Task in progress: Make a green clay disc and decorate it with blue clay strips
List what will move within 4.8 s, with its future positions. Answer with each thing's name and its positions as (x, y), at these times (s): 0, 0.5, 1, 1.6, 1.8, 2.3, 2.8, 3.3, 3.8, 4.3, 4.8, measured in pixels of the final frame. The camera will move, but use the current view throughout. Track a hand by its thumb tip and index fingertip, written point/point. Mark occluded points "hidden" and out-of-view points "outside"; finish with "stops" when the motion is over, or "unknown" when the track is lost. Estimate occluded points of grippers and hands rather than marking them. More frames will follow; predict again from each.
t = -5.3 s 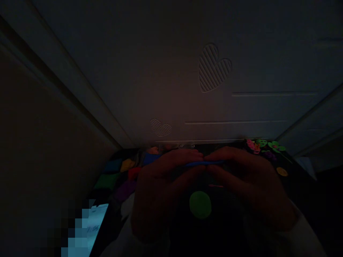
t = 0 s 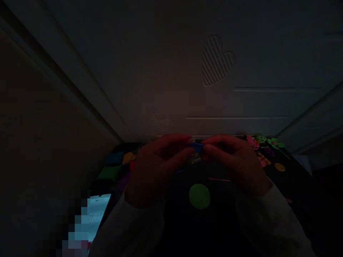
blue clay strip: (197, 147) (196, 148) (190, 166) (193, 172) (193, 172) (193, 172) (193, 172) (193, 172) (193, 172) (193, 172) hidden
small blue clay piece: (180, 171) (180, 171) (180, 171) (185, 157) (186, 153) hidden hidden hidden hidden hidden hidden
bag of blue clay: (152, 153) (152, 153) (152, 153) (152, 153) (152, 153) (152, 153) (157, 154) (179, 143) (195, 144) (194, 140) (198, 147)
left hand: (195, 151)/(192, 139) (194, 154)/(193, 142) (178, 159)/(178, 160) (186, 163)/(185, 161) (186, 155)/(186, 152) (147, 150)/(145, 151) (156, 149)/(147, 146) (172, 138)/(171, 139) (193, 143)/(192, 143) (198, 147)/(195, 150) (198, 148)/(196, 160)
right hand: (204, 150)/(202, 145) (205, 150)/(201, 144) (195, 165)/(193, 166) (190, 166)/(186, 161) (186, 157)/(184, 155) (204, 139)/(209, 138) (216, 129)/(214, 131) (189, 152)/(190, 133) (189, 155)/(196, 139) (198, 150)/(200, 152) (205, 146)/(209, 154)

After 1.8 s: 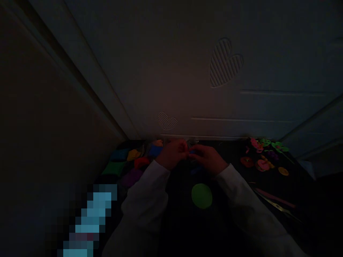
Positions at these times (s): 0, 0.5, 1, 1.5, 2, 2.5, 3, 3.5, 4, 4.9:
bag of blue clay: (155, 151) (155, 151) (161, 152) (187, 141) (203, 142) (201, 138) (205, 145) (206, 145) (203, 149) (203, 159)
left hand: (189, 154)/(189, 152) (151, 148)/(149, 149) (159, 147)/(150, 144) (178, 137)/(176, 138) (198, 142)/(197, 142) (204, 146)/(200, 149) (203, 147)/(201, 159) (209, 158)/(205, 138) (216, 166)/(208, 136) (207, 147)/(215, 145)
right hand: (190, 156)/(188, 154) (208, 139)/(213, 139) (221, 130)/(219, 132) (194, 151)/(195, 132) (194, 153)/(201, 139) (203, 149)/(205, 151) (210, 146)/(214, 153) (211, 144)/(214, 150) (214, 147)/(216, 154) (228, 136)/(221, 121)

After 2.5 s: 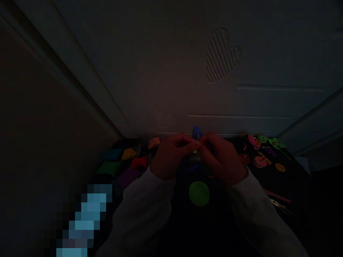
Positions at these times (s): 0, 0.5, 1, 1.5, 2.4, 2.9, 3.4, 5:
bag of blue clay: (197, 136) (200, 143) (201, 143) (198, 147) (198, 158) (199, 159) (196, 156) (193, 160)
left hand: (200, 144)/(197, 147) (200, 145)/(197, 157) (206, 156)/(201, 136) (213, 165)/(204, 134) (203, 145)/(212, 143) (207, 147)/(215, 149) (200, 142)/(209, 144) (201, 148)/(208, 156)
right hand: (200, 147)/(201, 149) (207, 143)/(211, 151) (208, 142)/(211, 147) (211, 145)/(213, 152) (225, 133)/(218, 117) (213, 144)/(212, 142) (211, 155)/(209, 139) (209, 162)/(203, 162)

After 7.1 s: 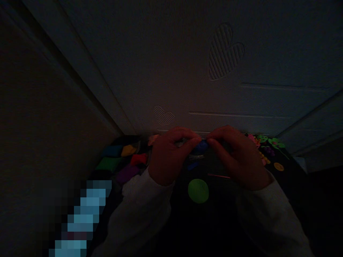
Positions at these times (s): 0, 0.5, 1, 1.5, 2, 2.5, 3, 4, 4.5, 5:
blue clay strip: (192, 166) (192, 166) (192, 166) (196, 154) (199, 143) (205, 141) (210, 141) (206, 141) (203, 143) (208, 144)
bag of blue clay: (201, 146) (199, 146) (173, 134) (158, 147) stops
left hand: (199, 140)/(198, 140) (192, 133)/(190, 136) (178, 136)/(173, 134) (158, 136)/(143, 130) (204, 149)/(205, 149) (206, 147)/(204, 137) (204, 144)/(204, 137) (200, 147)/(195, 126) (203, 149)/(200, 126) (202, 147)/(198, 124)
right hand: (211, 143)/(206, 142) (215, 137)/(212, 139) (200, 144)/(197, 138) (193, 164)/(192, 166) (206, 150)/(201, 149) (211, 149)/(207, 148) (211, 148)/(209, 143) (211, 148)/(208, 143) stops

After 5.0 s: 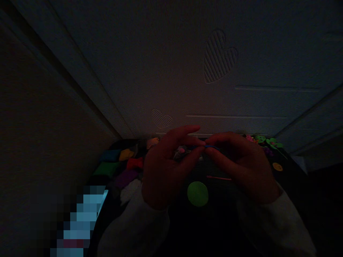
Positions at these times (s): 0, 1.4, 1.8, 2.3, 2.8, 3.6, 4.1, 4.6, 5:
blue clay strip: (206, 146) (203, 143) (201, 144) (206, 151) (223, 207) (226, 215) hidden hidden hidden
left hand: (201, 150)/(196, 127) (196, 151)/(191, 126) (198, 152)/(190, 120) (196, 150)/(193, 144) (242, 183)/(241, 174) (214, 221)/(219, 215) (199, 209)/(204, 205) stops
right hand: (208, 153)/(206, 144) (212, 149)/(208, 142) (213, 147)/(211, 144) (213, 169)/(209, 146) (235, 222)/(229, 211) (238, 254)/(232, 213) (232, 250)/(225, 213) (231, 248)/(223, 212) (230, 248)/(223, 212)

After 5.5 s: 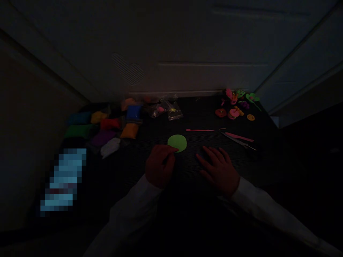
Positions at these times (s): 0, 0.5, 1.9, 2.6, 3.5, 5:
blue clay strip: (198, 156) (201, 160) (186, 152) (188, 154) (190, 157) (197, 162)
left hand: (172, 153)/(178, 151) (176, 154)/(180, 150) (186, 156)/(185, 148) (186, 158)/(187, 154) (184, 157)/(184, 153) (173, 138)/(169, 133)
right hand: (202, 171)/(196, 156) (202, 170)/(204, 155) (191, 159)/(188, 150) (193, 158)/(188, 154) (191, 162)/(191, 155) (196, 140)/(195, 141)

